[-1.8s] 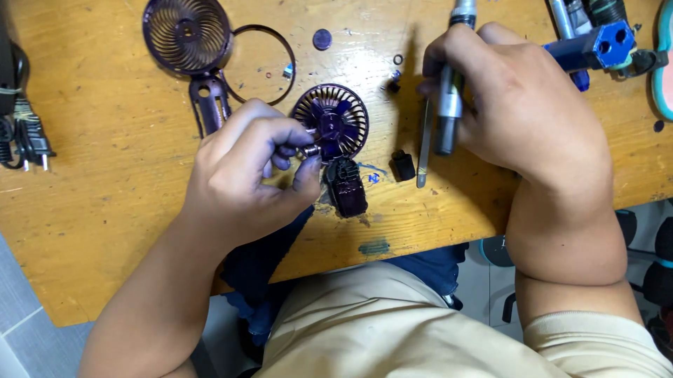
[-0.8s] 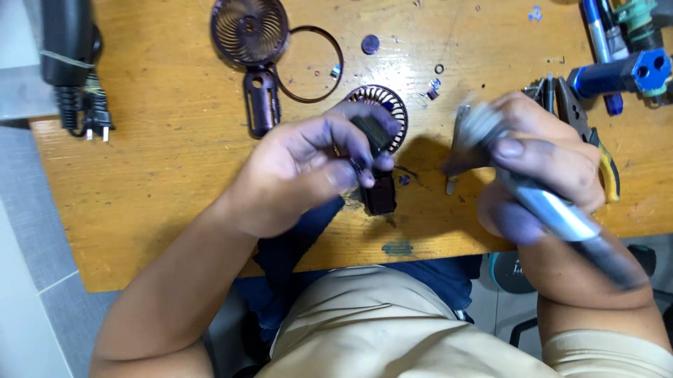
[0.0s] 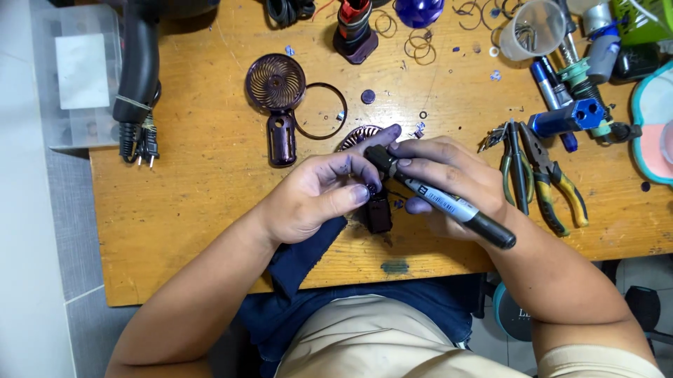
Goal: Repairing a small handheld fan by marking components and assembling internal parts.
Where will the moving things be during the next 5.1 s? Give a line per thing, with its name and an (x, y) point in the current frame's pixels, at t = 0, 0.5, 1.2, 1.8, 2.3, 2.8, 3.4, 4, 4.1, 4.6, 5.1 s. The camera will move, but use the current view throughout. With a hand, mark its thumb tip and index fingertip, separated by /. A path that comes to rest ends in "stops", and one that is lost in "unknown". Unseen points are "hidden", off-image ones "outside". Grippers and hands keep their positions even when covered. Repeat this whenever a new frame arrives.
black and silver marker: (452, 205) (457, 122) (433, 160) (464, 173) (460, 181) (444, 142) stops
black marker cap: (379, 156) (418, 155) hidden hidden (469, 130) (462, 128) (450, 126) stops
purple fan body with blades: (368, 163) (368, 163) (368, 163) (368, 163) (368, 163) (371, 136) (374, 110) stops
small ink-stained motor part: (371, 189) (356, 147) (367, 159) (369, 157) (384, 279) (379, 234) (379, 165) (380, 164) (381, 164) (377, 165) (384, 171)
left hand: (366, 192)/(377, 189) (352, 157)/(353, 138) (365, 169)/(362, 156) (365, 163)/(364, 154) (377, 292)/(382, 277) (376, 242)/(373, 230) (375, 172)/(377, 157) (376, 176)/(378, 160) (373, 171)/(382, 160) (369, 173)/(384, 161) (375, 177)/(384, 165)
right hand: (411, 208)/(401, 167) (430, 140)/(429, 143) (420, 172)/(409, 162) (435, 172)/(433, 161) (501, 185)/(450, 152) (431, 107)/(419, 106) (405, 165)/(406, 160) (391, 169)/(391, 165) (388, 168)/(389, 165) (384, 166)/(382, 160) (390, 169)/(387, 164)

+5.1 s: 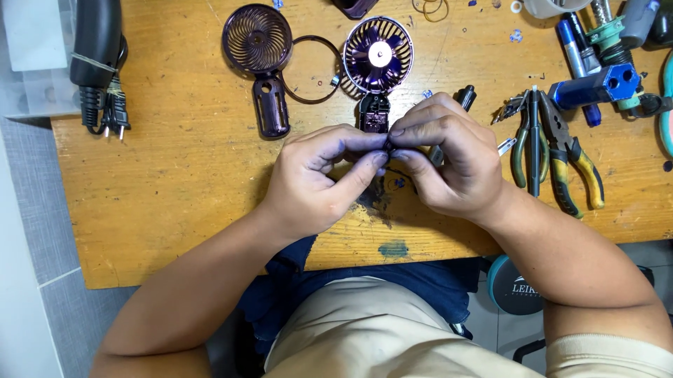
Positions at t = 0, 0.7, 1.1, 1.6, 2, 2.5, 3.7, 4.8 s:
small ink-stained motor part: (387, 148) (391, 151) (389, 154) (386, 157) (393, 165) (389, 162) (384, 160) (384, 161)
left hand: (377, 155)/(387, 142) (378, 150)/(386, 147) (376, 157)/(380, 155) (372, 159)/(378, 159) (389, 169)/(392, 156) (387, 169)/(387, 158) (385, 164)/(385, 153) (380, 164)/(386, 156)
right hand: (394, 146)/(391, 140) (399, 149)/(400, 144) (396, 152)/(395, 149) (392, 158)/(390, 152) (398, 166)/(401, 161) (395, 163)/(393, 159) stops

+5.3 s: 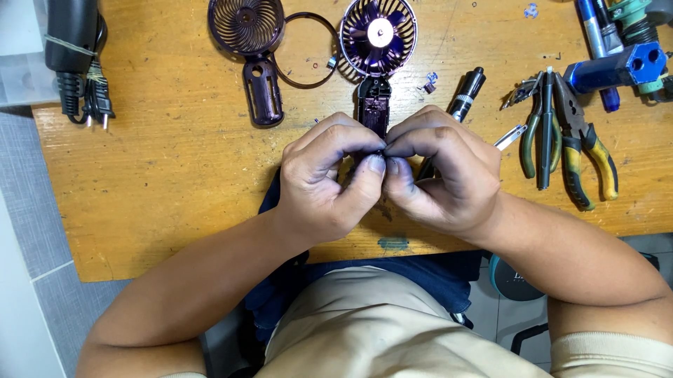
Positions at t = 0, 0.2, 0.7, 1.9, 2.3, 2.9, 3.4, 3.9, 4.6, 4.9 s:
small ink-stained motor part: (382, 153) (382, 155) (385, 156) hidden (390, 140) (389, 142) (390, 146) (389, 146) (390, 131) hidden
left hand: (378, 154)/(380, 152) (378, 157)/(380, 155) (381, 160)/(382, 156) (375, 145)/(375, 140) (383, 150)/(385, 140) (381, 149)/(376, 144) (381, 151)/(382, 144) (379, 150)/(384, 149) (368, 144)/(388, 138) (375, 155)/(399, 130)
right hand: (389, 160)/(393, 152) (388, 163)/(394, 155) (386, 165)/(397, 156) (397, 156)/(392, 138) (400, 151)/(398, 138) (400, 144)/(402, 137) (402, 140)/(402, 142) (401, 146)/(404, 140) (397, 131)/(397, 123) (405, 119)/(400, 117)

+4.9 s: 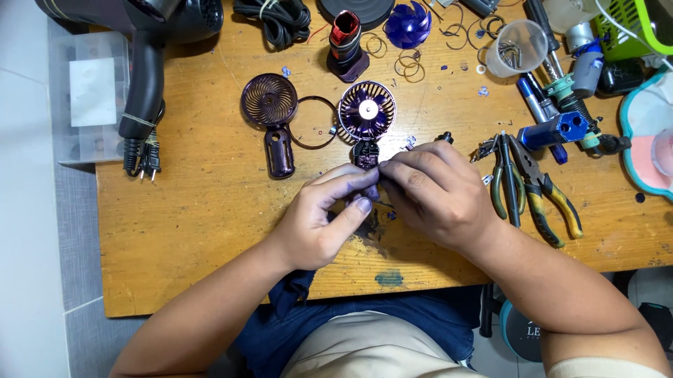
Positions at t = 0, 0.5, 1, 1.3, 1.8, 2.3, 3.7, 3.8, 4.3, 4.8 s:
small ink-stained motor part: hidden hidden hidden (386, 175) (391, 179) (390, 181) (372, 186) stops
left hand: (365, 198)/(383, 179) (372, 210)/(389, 170) (372, 217)/(392, 176) (373, 209)/(389, 173) (371, 213)/(391, 177) (368, 209)/(386, 173) (359, 189)/(369, 184) (358, 190)/(368, 185) (360, 191)/(364, 183) (358, 192)/(362, 187)
right hand: (387, 171)/(382, 169) (392, 175)/(384, 167) (396, 179)/(391, 173) (394, 178)/(388, 170) (396, 181)/(395, 172) (392, 187)/(399, 171) (378, 188)/(378, 182) (379, 187)/(376, 182) (374, 192)/(377, 182) (376, 191)/(378, 180)

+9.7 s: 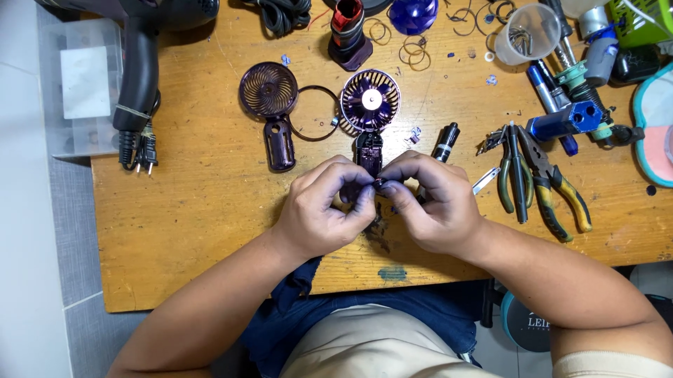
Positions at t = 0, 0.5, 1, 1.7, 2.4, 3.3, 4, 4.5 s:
small ink-stained motor part: (379, 184) (375, 184) (374, 191) (372, 189) (397, 149) (395, 152) (395, 164) (395, 173)
left hand: (372, 185)/(370, 183) (366, 184)/(370, 184) (363, 190)/(365, 190) (359, 191)/(365, 191) (360, 170)/(335, 174) (363, 175)/(351, 166) (330, 129)/(328, 109) (330, 127)/(327, 120)
right hand: (388, 181)/(384, 183) (387, 183)/(382, 183) (377, 188)/(380, 183) (384, 187)/(378, 183) (400, 156)/(398, 141) (400, 153)/(390, 144) (397, 181)/(401, 167) (447, 170)/(465, 153)

